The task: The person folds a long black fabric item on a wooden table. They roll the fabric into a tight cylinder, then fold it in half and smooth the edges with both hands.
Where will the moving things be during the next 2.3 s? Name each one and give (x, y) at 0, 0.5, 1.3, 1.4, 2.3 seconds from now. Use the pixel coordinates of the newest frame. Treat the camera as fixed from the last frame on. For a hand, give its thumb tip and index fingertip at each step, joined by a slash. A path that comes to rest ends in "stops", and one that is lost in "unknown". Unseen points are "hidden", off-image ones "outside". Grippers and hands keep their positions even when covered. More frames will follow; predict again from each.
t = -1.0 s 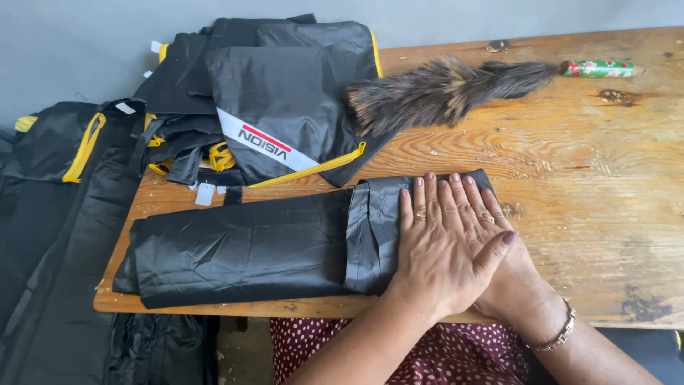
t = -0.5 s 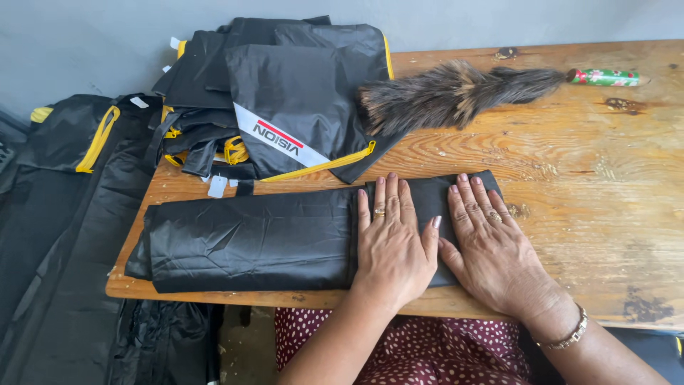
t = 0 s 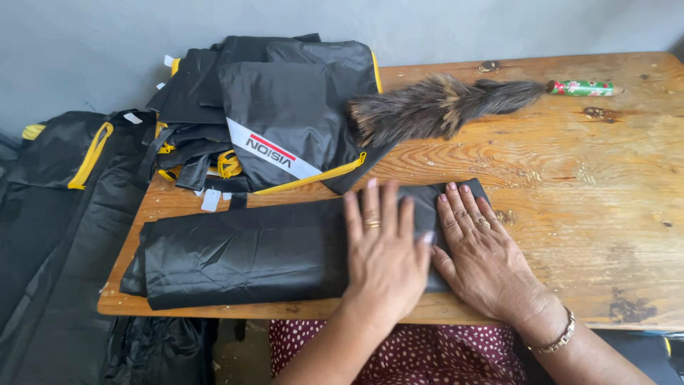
long folded black fabric: (308, 248) (331, 252) (408, 250) (419, 245) (446, 239)
left hand: (431, 234)/(410, 196) (423, 243)/(400, 203) (478, 249)/(482, 204) (490, 245)/(491, 201) (505, 245)/(512, 199)
right hand: (431, 252)/(440, 199) (450, 256)/(461, 201) (484, 252)/(484, 207) (487, 246)/(497, 203) (507, 249)/(508, 203)

